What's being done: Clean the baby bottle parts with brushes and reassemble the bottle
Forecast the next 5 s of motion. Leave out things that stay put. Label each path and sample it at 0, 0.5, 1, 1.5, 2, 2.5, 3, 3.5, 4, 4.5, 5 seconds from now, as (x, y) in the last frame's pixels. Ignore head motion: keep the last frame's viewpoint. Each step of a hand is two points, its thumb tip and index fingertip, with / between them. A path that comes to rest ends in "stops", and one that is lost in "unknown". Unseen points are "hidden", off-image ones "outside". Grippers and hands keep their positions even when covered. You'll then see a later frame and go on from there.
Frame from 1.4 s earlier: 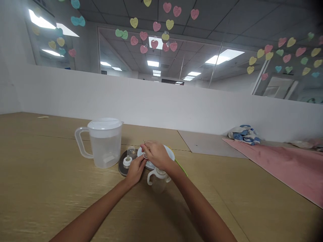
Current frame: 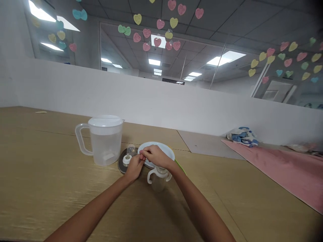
thin wire straw brush: hidden hidden hidden hidden hidden (154, 148) (156, 147) (164, 144) (164, 153) hidden hidden
clear weighted straw with connector disc: hidden hidden (146, 156) (147, 156) (148, 156) (151, 155) (151, 156) (151, 157) (152, 157) (147, 158) (163, 155)
left hand: (145, 157)/(146, 162) (148, 156)/(150, 157) (149, 156)/(151, 156) (149, 157)/(151, 159) (149, 158)/(151, 160) (150, 157)/(153, 159) (151, 158)/(153, 160) (151, 159)/(152, 160) (152, 159)/(153, 161) (151, 159)/(152, 158) (147, 154)/(142, 148)
right hand: (141, 151)/(142, 160) (146, 153)/(147, 155) (147, 155)/(148, 156) (145, 154)/(148, 155) (145, 148)/(150, 155) (149, 143)/(152, 151) (153, 137)/(157, 148) (167, 134)/(165, 139) (171, 146)/(174, 149) (149, 159)/(148, 158) (160, 155)/(159, 154)

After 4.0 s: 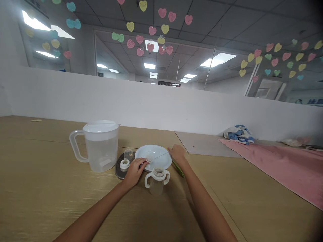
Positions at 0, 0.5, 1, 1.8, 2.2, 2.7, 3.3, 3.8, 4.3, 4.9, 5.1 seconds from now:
thin wire straw brush: (160, 155) hidden hidden hidden (151, 160) (151, 160) (151, 160) (151, 160) hidden hidden hidden
clear weighted straw with connector disc: (148, 160) (144, 161) (160, 158) (155, 161) (155, 145) (154, 156) (157, 163) (160, 171) stops
white bottle collar with nipple: (125, 165) (125, 165) (125, 165) (125, 165) (125, 165) (126, 162) (128, 160) (132, 152) (142, 156) stops
left hand: (148, 162)/(150, 164) (147, 162)/(149, 162) (144, 158)/(139, 152) (137, 155)/(140, 153) (137, 155)/(140, 154) (127, 154)/(130, 151) (127, 163)/(132, 156) (130, 153)/(132, 149) (137, 158)/(139, 154) (141, 159)/(139, 152) (141, 159)/(139, 151)
right hand: (168, 148)/(171, 151) (146, 162)/(145, 162) (157, 157)/(156, 157) (150, 159)/(149, 162) (155, 139)/(153, 141) (155, 157)/(154, 160) (155, 167)/(155, 167) (152, 156)/(151, 155) (144, 163)/(140, 152) stops

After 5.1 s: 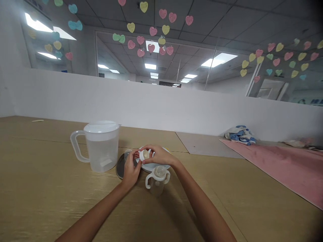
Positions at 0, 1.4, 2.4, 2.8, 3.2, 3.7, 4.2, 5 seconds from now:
white bottle collar with nipple: (144, 155) (140, 158) (147, 158) (152, 160) (149, 158) (143, 158) stops
left hand: (141, 159)/(139, 151) (139, 158)/(142, 156) (143, 162)/(147, 162) (143, 165)/(148, 166) (143, 163)/(146, 162) (141, 163)/(143, 163) (139, 163)/(142, 164) (145, 161)/(141, 166)
right hand: (142, 164)/(139, 152) (140, 161)/(134, 155) (146, 163)/(138, 155) (153, 168)/(140, 160) (148, 165)/(139, 157) (141, 165)/(136, 155) (139, 164)/(134, 155) (140, 152)/(150, 160)

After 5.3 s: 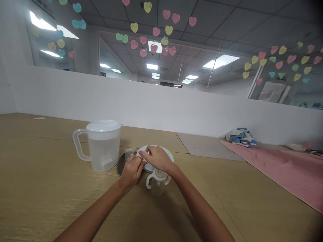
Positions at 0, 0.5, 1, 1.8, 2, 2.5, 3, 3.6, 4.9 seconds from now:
white bottle collar with nipple: (143, 157) (157, 147) (156, 150) (158, 170) stops
left hand: (144, 162)/(143, 166) (149, 167)/(147, 155) (157, 181)/(158, 169) (156, 180)/(156, 168) (156, 180)/(156, 168) (155, 181)/(156, 167) (155, 182)/(157, 166) (156, 183)/(157, 168) (155, 181)/(155, 163)
right hand: (141, 151)/(148, 159) (152, 153)/(150, 144) (156, 155)/(151, 146) (162, 172)/(155, 167) (162, 173)/(156, 167) (164, 170)/(156, 169) (162, 168)/(157, 164) (161, 169)/(161, 164) (155, 172)/(156, 162)

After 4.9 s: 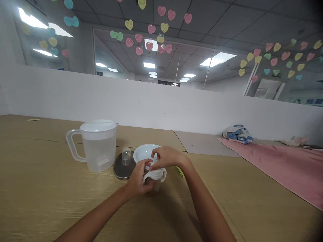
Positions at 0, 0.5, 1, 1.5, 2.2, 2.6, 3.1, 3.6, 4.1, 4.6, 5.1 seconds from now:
clear dome bottle cap: (127, 157) (127, 157) (126, 152) (130, 145) (155, 159) (156, 163) (155, 164) (154, 163) (156, 162) (158, 146) (157, 158)
left hand: (151, 180)/(152, 162) (151, 180)/(152, 164) (130, 156)/(130, 147) (132, 151)/(128, 141) (158, 182)/(152, 155) (158, 180)/(153, 159) (159, 179)/(154, 168) stops
right hand: (151, 170)/(153, 161) (150, 168)/(155, 167) (143, 158)/(154, 164) (143, 152)/(146, 141) (158, 171)/(153, 154) (159, 176)/(152, 162) (159, 176)/(152, 162) (157, 176)/(149, 163) (156, 174)/(153, 164) (155, 153)/(154, 143) (151, 157)/(156, 160)

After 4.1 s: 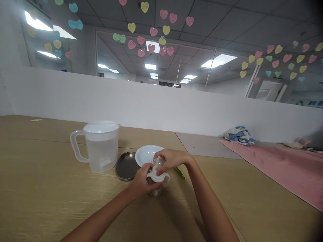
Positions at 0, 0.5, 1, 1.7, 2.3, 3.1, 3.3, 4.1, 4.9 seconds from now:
clear weighted straw with connector disc: hidden hidden hidden hidden hidden (154, 153) (147, 160) (151, 152) (154, 155)
white bottle collar with nipple: (158, 171) (158, 171) (158, 171) (157, 170) (157, 170) (161, 140) (160, 146) (170, 142) (163, 150)
clear dome bottle cap: (159, 163) (160, 147) (159, 159) hidden hidden hidden hidden (155, 162) hidden
left hand: (162, 183)/(156, 170) (162, 183)/(157, 168) (161, 183)/(157, 169) (162, 185)/(158, 168) (161, 185)/(158, 161) (153, 166)/(150, 156) (149, 162)/(149, 157) (143, 156)/(143, 157) (148, 164)/(150, 157)
right hand: (159, 176)/(155, 166) (157, 154)/(157, 144) (154, 159)/(158, 162) (158, 177)/(156, 169) (159, 163)/(159, 164) (167, 136)/(164, 133) (165, 141)/(161, 139) (176, 142)/(171, 139) (166, 145)/(163, 145)

